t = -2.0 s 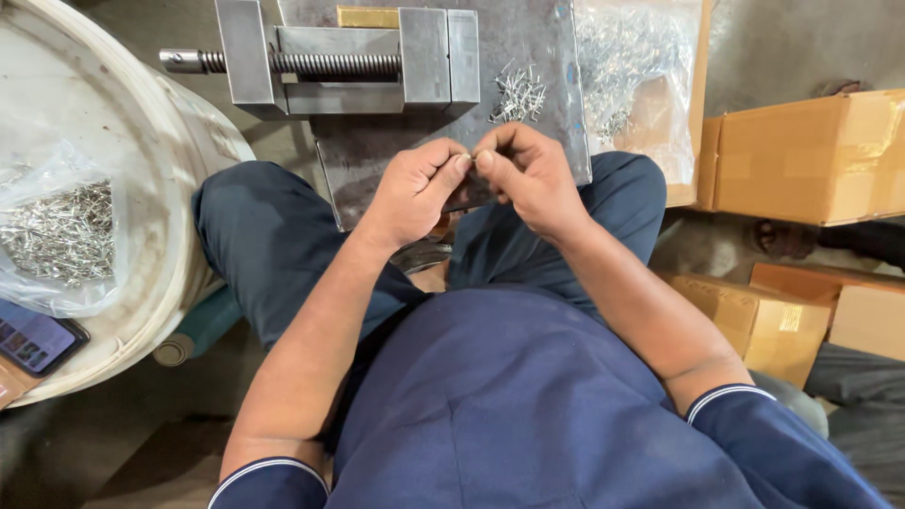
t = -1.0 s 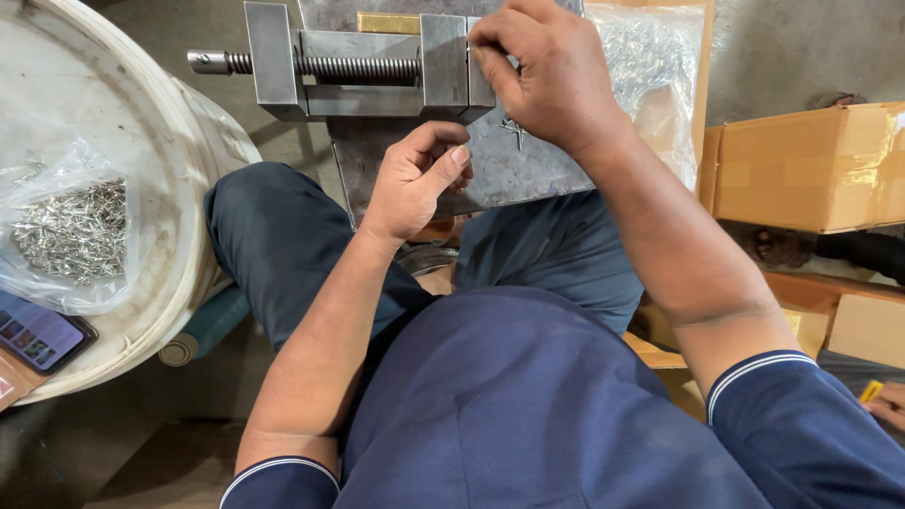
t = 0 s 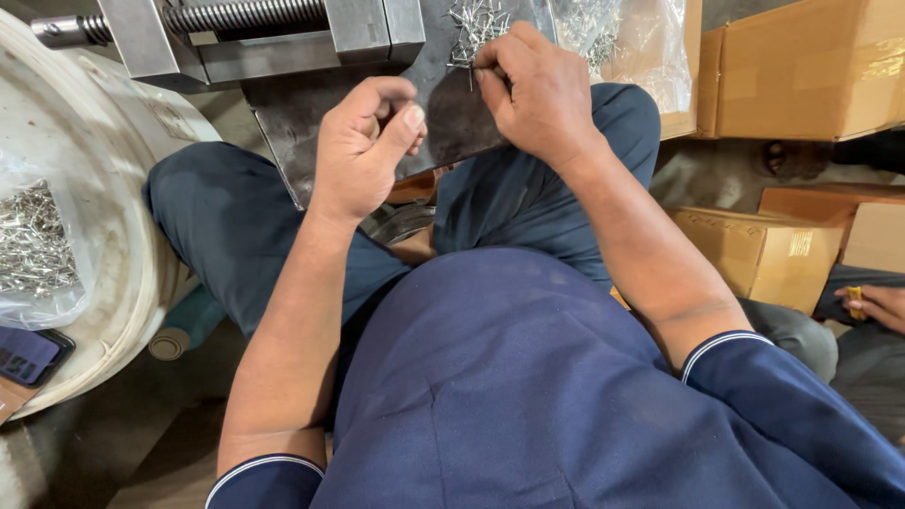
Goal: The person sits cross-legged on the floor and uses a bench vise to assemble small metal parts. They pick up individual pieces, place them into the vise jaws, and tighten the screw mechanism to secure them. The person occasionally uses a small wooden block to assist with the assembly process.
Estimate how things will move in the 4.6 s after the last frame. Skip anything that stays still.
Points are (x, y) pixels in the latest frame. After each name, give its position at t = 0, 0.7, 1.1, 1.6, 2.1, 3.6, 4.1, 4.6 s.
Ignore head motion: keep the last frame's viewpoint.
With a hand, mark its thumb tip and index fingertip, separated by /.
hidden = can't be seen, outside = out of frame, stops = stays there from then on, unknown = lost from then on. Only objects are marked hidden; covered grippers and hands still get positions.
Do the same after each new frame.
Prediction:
small metal pin: (471, 75) (450, 83) outside outside hidden hidden hidden hidden
left hand: (419, 114)/(419, 99) (447, 98)/(445, 94) (446, 103)/(436, 79) (443, 100)/(436, 82) (436, 102)/(432, 89) (442, 108)/(434, 97) stops
right hand: (481, 72)/(485, 64) (467, 81)/(467, 76) outside outside (506, 57)/(505, 45) (505, 94)/(499, 77) (487, 103)/(476, 86) (499, 90)/(495, 70)

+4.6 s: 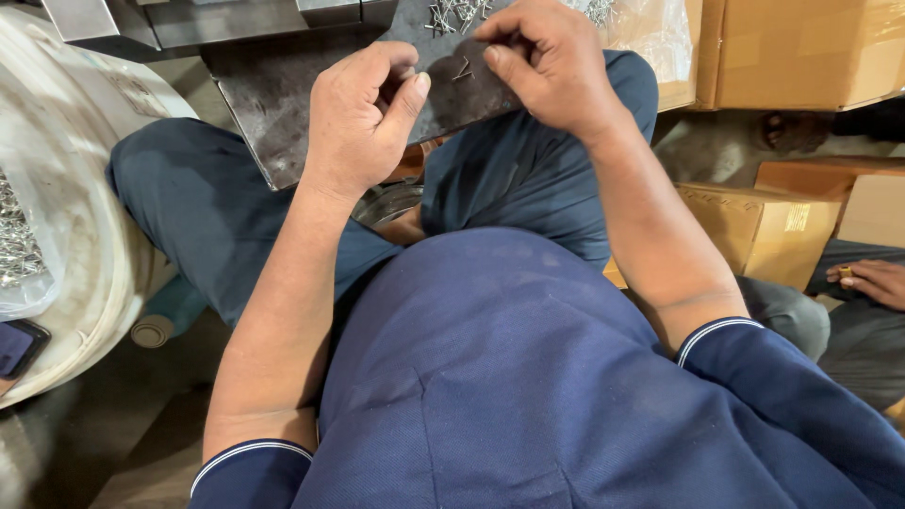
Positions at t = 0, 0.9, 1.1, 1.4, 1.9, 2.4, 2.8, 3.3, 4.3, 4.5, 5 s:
steel bench vise with screw: (223, 17) (223, 17) (223, 17) (223, 17) (223, 17) (223, 17) (223, 17) outside outside stops
small metal pin: (462, 71) hidden hidden hidden (420, 26) (419, 19) outside stops
small metal pin: hidden hidden hidden hidden hidden hidden (427, 40) (427, 40) (418, 61) (397, 49) (368, 26)
left hand: (423, 79)/(414, 70) (386, 75)/(387, 58) (346, 54)/(339, 51) (328, 42)/(327, 51) (409, 33)/(404, 40) (397, 44)/(403, 53) outside outside (384, 91)/(370, 70) (403, 66)/(395, 54) (384, 51)/(393, 65)
right hand: (486, 57)/(481, 34) (411, 76)/(416, 71) (391, 63)/(394, 55) (387, 68)/(385, 52) (430, 40)/(433, 25) (434, 25)/(435, 20) outside outside (428, 52)/(441, 45) (420, 52)/(428, 47) (398, 18)/(404, 9)

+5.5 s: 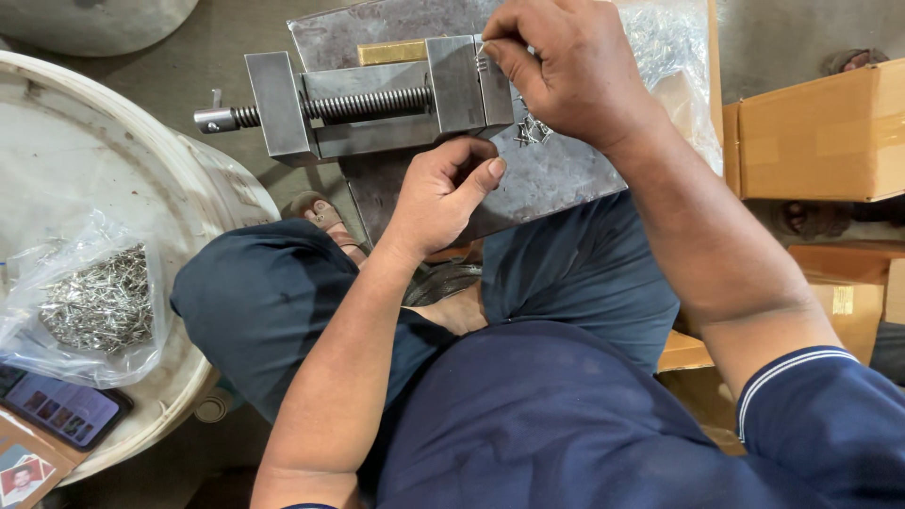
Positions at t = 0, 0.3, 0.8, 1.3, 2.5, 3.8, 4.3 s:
small metal pin: hidden hidden hidden (513, 138) (507, 164) hidden hidden
left hand: (500, 167)/(497, 168) (499, 168)/(495, 167) (494, 169)/(492, 163) (485, 169)/(484, 162) (501, 168)/(493, 172) (499, 165)/(494, 150) (480, 157)/(478, 154)
right hand: (499, 47)/(502, 44) (503, 50)/(505, 46) (556, 58)/(560, 64) (521, 146)/(528, 136) (515, 167)/(529, 138) (541, 66)/(543, 45) (526, 155)/(528, 146)

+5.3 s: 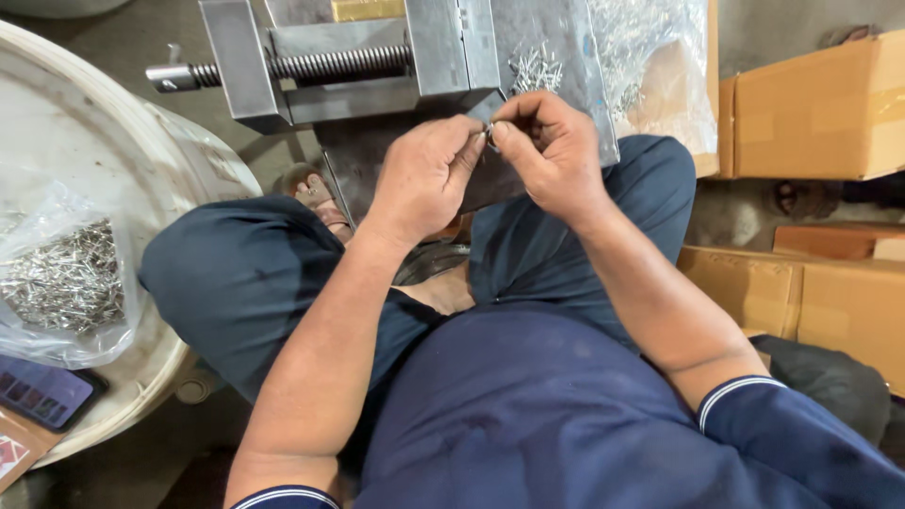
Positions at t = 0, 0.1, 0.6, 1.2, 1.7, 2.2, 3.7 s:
small metal pin: (488, 131) (490, 127) (472, 7) (466, 13) hidden hidden hidden
small metal pin: hidden hidden hidden hidden (511, 122) (511, 121) (485, 121)
right hand: (497, 129)/(497, 121) (501, 125)/(505, 118) (493, 4)/outside (489, 13)/(488, 4) (532, 120)/(535, 109) (520, 131)/(522, 116) (492, 126)/(496, 118)

